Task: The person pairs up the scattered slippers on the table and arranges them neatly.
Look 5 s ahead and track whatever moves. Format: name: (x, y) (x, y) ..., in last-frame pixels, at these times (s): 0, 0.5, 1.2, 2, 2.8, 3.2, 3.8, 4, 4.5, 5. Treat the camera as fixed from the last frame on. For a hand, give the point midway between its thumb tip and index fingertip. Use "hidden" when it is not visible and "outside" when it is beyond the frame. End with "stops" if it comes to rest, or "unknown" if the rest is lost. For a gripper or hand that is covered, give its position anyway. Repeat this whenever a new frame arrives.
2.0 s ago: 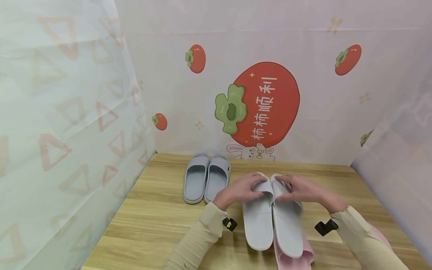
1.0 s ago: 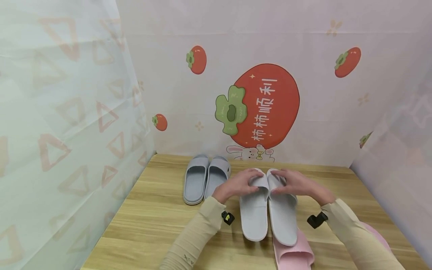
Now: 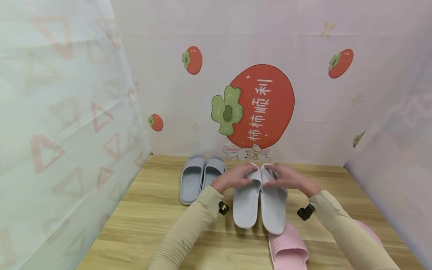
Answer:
light gray slipper: (246, 196) (244, 192) (241, 188) (240, 185) (241, 184) stops
light gray slipper: (273, 199) (270, 194) (268, 191) (266, 188) (266, 185) (267, 185) (264, 185) stops
left hand: (256, 176) (254, 173) (251, 170) (250, 168) (250, 167) (250, 167) (248, 167) stops
right hand: (265, 178) (262, 174) (258, 172) (257, 169) (256, 168) (256, 168) (254, 167) stops

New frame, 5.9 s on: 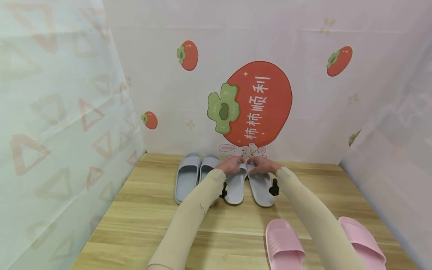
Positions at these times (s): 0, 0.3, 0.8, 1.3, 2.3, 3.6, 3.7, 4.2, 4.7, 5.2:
left hand: (242, 167) (243, 167) (244, 168) (248, 168) (253, 172) (262, 177) (262, 177) (263, 180) (266, 186) (272, 192)
right hand: (248, 169) (248, 169) (250, 167) (253, 166) (259, 168) (274, 176) (276, 177) (280, 183) (286, 190) (296, 198)

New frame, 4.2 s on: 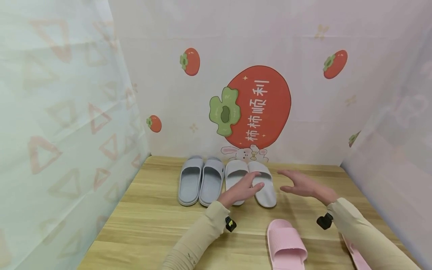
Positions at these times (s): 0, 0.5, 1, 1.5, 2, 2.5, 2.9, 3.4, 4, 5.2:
left hand: (263, 179) (266, 186) (272, 191) (276, 197) (281, 204) (285, 210) (288, 216) (293, 226) (298, 235) (295, 241)
right hand: (280, 182) (286, 189) (296, 197) (304, 204) (309, 210) (313, 215) (318, 218) (322, 222) (328, 228) unknown

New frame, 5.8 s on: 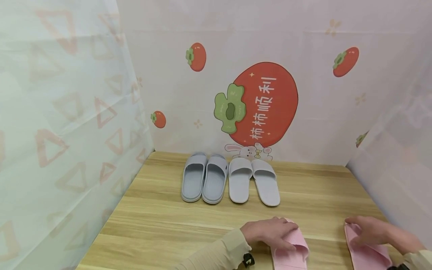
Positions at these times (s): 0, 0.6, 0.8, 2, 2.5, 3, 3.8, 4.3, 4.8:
pink slipper: (290, 248) (289, 245) (289, 244) (287, 241) (289, 240) (290, 240) (286, 235) (285, 232) (285, 227)
pink slipper: (369, 250) (367, 250) (362, 249) (339, 248) (328, 245) (322, 244) (318, 241) (316, 237) (316, 233)
left hand: (299, 240) (298, 237) (298, 235) (296, 223) (296, 220) (297, 219) (294, 214) (294, 210) (295, 206)
right hand: (351, 233) (350, 234) (346, 231) (326, 224) (316, 222) (308, 222) (303, 216) (302, 213) (303, 209)

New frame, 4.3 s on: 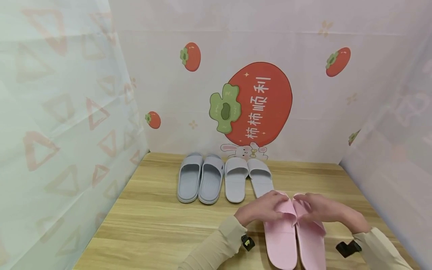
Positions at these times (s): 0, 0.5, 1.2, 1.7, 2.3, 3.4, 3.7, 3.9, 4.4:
pink slipper: (281, 230) (281, 225) (279, 219) (280, 218) (280, 213) (282, 209) (282, 208) (283, 208) (284, 205)
pink slipper: (311, 235) (311, 231) (309, 225) (308, 222) (309, 216) (310, 213) (310, 211) stops
left hand: (290, 209) (290, 204) (291, 200) (289, 198) (288, 194) (290, 191) (290, 190) (290, 189) (294, 188)
right hand: (297, 211) (298, 207) (297, 203) (297, 200) (297, 196) (298, 192) (298, 191) stops

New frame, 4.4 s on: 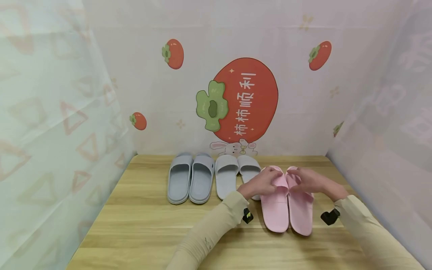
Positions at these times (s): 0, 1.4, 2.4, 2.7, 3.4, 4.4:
pink slipper: (275, 200) (275, 192) (276, 186) (276, 183) (277, 179) (277, 176)
pink slipper: (300, 202) (301, 194) (301, 185) (301, 183) (301, 178) (301, 175)
left hand: (283, 182) (285, 176) (282, 169) (280, 167) (281, 164) (282, 161)
right hand: (289, 183) (290, 177) (289, 169) (290, 169) (291, 165) (291, 164)

